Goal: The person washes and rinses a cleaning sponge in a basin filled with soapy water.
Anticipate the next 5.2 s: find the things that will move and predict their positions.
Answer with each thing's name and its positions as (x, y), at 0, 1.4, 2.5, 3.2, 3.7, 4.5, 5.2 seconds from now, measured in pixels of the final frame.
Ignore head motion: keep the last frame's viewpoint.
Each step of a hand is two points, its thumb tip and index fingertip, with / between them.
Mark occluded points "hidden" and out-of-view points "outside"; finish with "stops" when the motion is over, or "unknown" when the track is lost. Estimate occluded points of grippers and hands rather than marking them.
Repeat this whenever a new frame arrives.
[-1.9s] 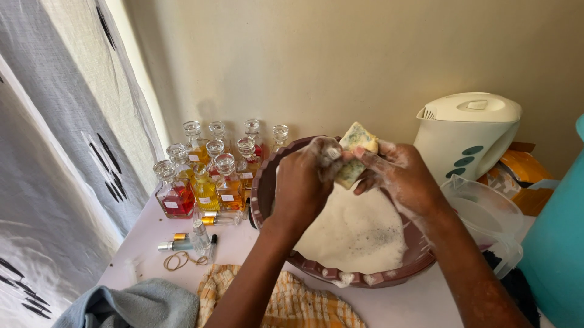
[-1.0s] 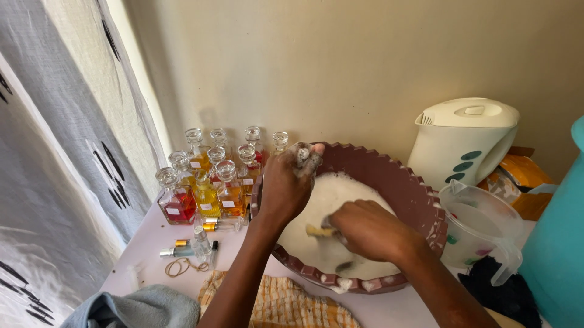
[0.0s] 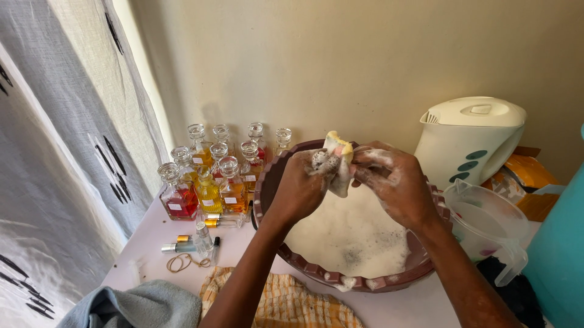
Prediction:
left hand: (346, 155)/(342, 181) (336, 163)/(342, 180) (348, 156)/(342, 185) (349, 149)/(344, 184) (348, 148)/(348, 178) (345, 149)/(346, 175) (336, 143)/(338, 164)
right hand: (348, 171)/(344, 161) (352, 163)/(354, 154) (357, 149)/(353, 144) (349, 155)/(349, 153) (358, 149)/(366, 157) (355, 149)/(359, 148) (348, 153)/(352, 141)

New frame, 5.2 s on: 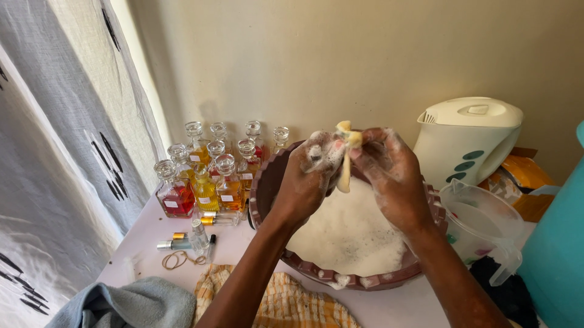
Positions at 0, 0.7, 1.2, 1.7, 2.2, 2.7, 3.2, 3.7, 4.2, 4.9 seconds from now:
yellow cleaning sponge: (346, 153) (373, 156) (372, 160) (361, 174) (345, 154) (349, 155) (334, 166) (336, 171) (362, 161) (345, 153)
left hand: (339, 142)/(341, 164) (347, 151)/(351, 153) (349, 153)/(350, 159) (338, 152)/(343, 163) (328, 146)/(330, 177) (335, 153)/(345, 171) (328, 144)/(333, 150) (324, 136)/(324, 140) (340, 152)/(353, 166) (339, 152)/(337, 170)
right hand: (350, 152)/(355, 140) (359, 148)/(369, 138) (363, 154)/(363, 149) (354, 159)/(349, 154) (339, 166)/(343, 134) (361, 147)/(360, 141) (335, 175)/(337, 137) (334, 182)/(333, 163) (371, 148)/(405, 145) (356, 157)/(359, 152)

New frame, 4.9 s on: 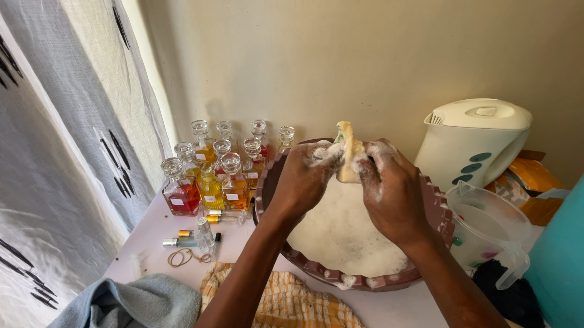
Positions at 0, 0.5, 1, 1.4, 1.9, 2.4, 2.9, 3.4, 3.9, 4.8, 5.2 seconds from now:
yellow cleaning sponge: (349, 153) (351, 154) (361, 158) (363, 158) (350, 163) (349, 174) (346, 177) (359, 156) (350, 162) (355, 157) (364, 145)
small soapy glass bottle: (321, 155) (313, 146) (315, 151) (331, 164) (327, 167) (316, 169) (316, 171) (311, 156) (321, 164) (328, 167) (321, 157)
left hand: (342, 152)/(340, 170) (342, 148)/(338, 147) (348, 163)/(345, 151) (354, 165)/(350, 154) (336, 164)/(343, 162) (338, 172)/(343, 170) (339, 170)/(330, 176) (332, 155)/(339, 147) (333, 163)/(344, 158) (336, 163)/(344, 161) (343, 153)/(353, 147)
right hand: (359, 157)/(362, 152) (357, 154)/(349, 161) (377, 140)/(364, 164) (367, 144)/(358, 159) (357, 157)/(355, 177) (349, 163)/(357, 194) (351, 166)/(355, 193) (367, 148)/(359, 163) (351, 164)/(347, 172) (352, 166)/(352, 170) (361, 143)/(359, 155)

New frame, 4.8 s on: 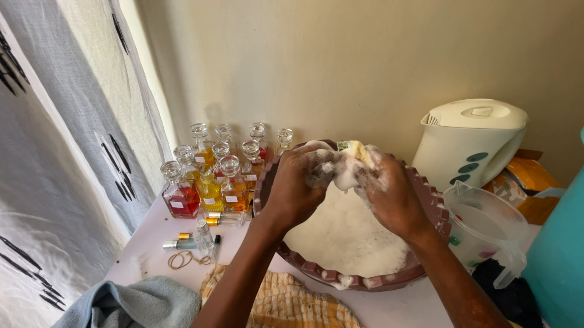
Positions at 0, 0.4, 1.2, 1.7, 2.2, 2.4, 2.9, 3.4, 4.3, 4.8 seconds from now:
yellow cleaning sponge: (353, 158) (362, 146) (358, 155) (367, 145) (356, 146) (361, 143) (375, 154) (382, 157) (339, 161) (348, 171)
small soapy glass bottle: (327, 168) (319, 158) (328, 167) (310, 153) (314, 156) (317, 156) (339, 165) (333, 165) (319, 160) (324, 167)
left hand: (334, 164)/(342, 161) (341, 154)/(351, 148) (336, 160)/(342, 164) (334, 147)/(342, 147) (330, 148)/(336, 153) (334, 148)/(343, 163) (362, 156)/(371, 169) (353, 151)/(363, 165) (328, 156)/(341, 154) (338, 161)/(347, 170)
right hand: (350, 167)/(351, 171) (359, 144)/(357, 156) (355, 167)/(359, 164) (364, 155)/(376, 117) (353, 161)/(382, 105) (361, 155)/(360, 127) (365, 158)/(373, 140) (392, 160)/(380, 137) (346, 169)/(348, 158) (359, 169)/(356, 164)

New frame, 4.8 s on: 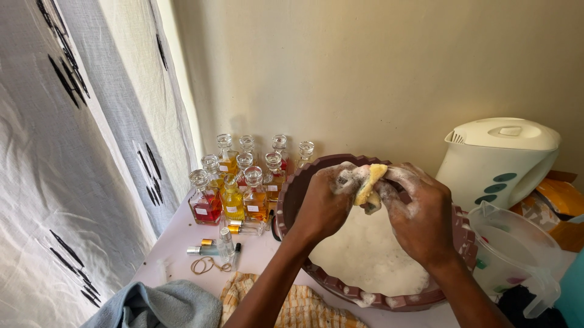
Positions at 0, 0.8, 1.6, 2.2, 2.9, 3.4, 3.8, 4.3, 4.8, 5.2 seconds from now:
yellow cleaning sponge: (370, 185) (366, 179) (365, 175) (364, 179) (357, 178) (360, 177) (365, 176) (362, 176) (376, 157) (366, 179)
small soapy glass bottle: (345, 179) (342, 176) (341, 174) (342, 175) (334, 172) (335, 170) (339, 171) (337, 173) (332, 168) (337, 175)
left hand: (360, 175)/(368, 184) (358, 169)/(366, 187) (362, 165)/(370, 191) (359, 168)/(365, 193) (348, 170)/(359, 189) (352, 162)/(358, 188) (357, 171)/(365, 190) (355, 171)/(364, 187) (356, 156)/(366, 177) (364, 169)/(368, 184)
right hand: (381, 183)/(378, 178) (373, 173)/(372, 169) (372, 171)/(373, 167) (375, 177)/(375, 170) (366, 172)/(367, 166) (375, 172)/(369, 169) (377, 170)/(375, 166) (372, 171)/(371, 170) (383, 162)/(383, 153) (374, 176)/(375, 176)

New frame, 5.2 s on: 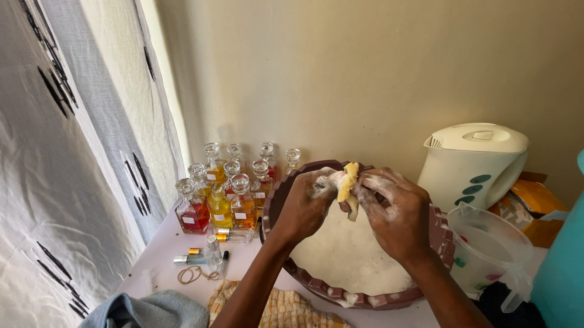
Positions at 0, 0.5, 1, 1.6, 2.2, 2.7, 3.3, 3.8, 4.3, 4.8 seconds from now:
yellow cleaning sponge: (349, 188) (378, 178) (373, 198) (342, 261) (365, 180) (379, 184) (368, 170) (372, 179) (373, 173) (359, 167)
small soapy glass bottle: (321, 185) (314, 176) (317, 173) (317, 188) (318, 181) (338, 183) (321, 172) (330, 178) (323, 171) (317, 166)
left hand: (347, 179)/(350, 193) (342, 170)/(352, 171) (339, 167)/(342, 167) (331, 188)/(330, 198) (336, 179)/(333, 199) (350, 174)/(350, 187) (344, 160)/(349, 181) (347, 165)/(349, 184) (345, 161)/(354, 170) (336, 159)/(344, 164)
right hand: (357, 185)/(357, 185) (397, 163)/(392, 160) (368, 203)/(361, 186) (361, 264)/(343, 249) (371, 190)/(361, 165) (373, 187)/(367, 179) (359, 169)/(360, 156) (354, 182)/(359, 166) (360, 174)/(370, 171) (351, 174)/(357, 157)

